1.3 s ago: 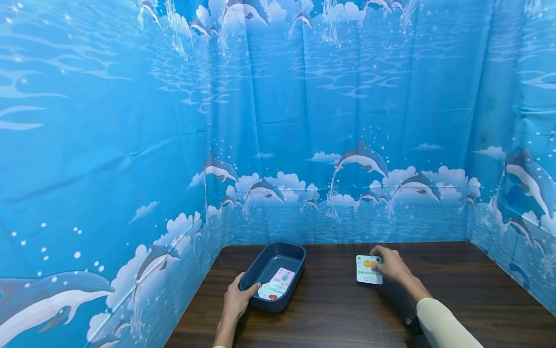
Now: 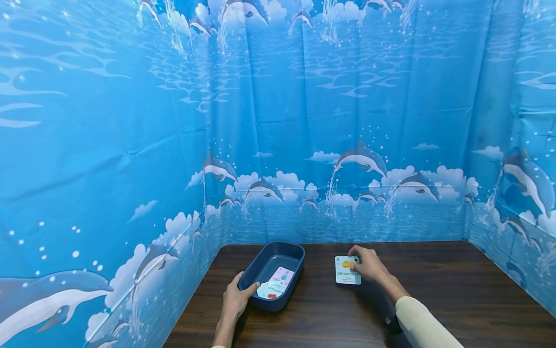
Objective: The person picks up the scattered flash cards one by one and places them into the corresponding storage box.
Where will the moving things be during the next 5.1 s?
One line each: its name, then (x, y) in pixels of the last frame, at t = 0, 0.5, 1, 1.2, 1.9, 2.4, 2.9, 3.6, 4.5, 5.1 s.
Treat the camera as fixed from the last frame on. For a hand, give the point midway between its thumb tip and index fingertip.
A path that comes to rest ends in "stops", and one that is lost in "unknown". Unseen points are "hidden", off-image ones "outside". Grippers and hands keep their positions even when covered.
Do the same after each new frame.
persimmon flash card with orange fruit picture: (348, 270) (337, 269) (327, 267) (323, 268) (305, 263) (299, 264) (293, 265) (284, 268) (275, 271) (274, 272)
right hand: (343, 262) (332, 261) (322, 258) (317, 259) (300, 255) (293, 255) (287, 256) (278, 259) (269, 261) (267, 262)

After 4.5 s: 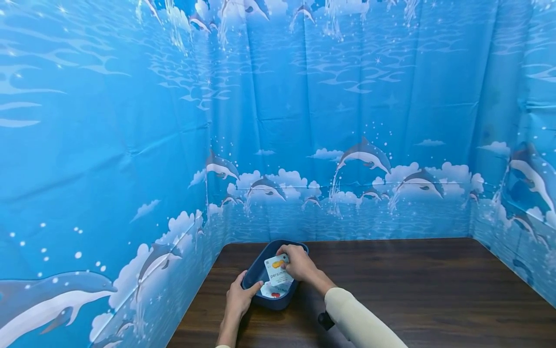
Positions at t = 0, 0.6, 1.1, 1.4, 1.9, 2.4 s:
persimmon flash card with orange fruit picture: (279, 270) (277, 271) (278, 277) (279, 278) (277, 285) hidden

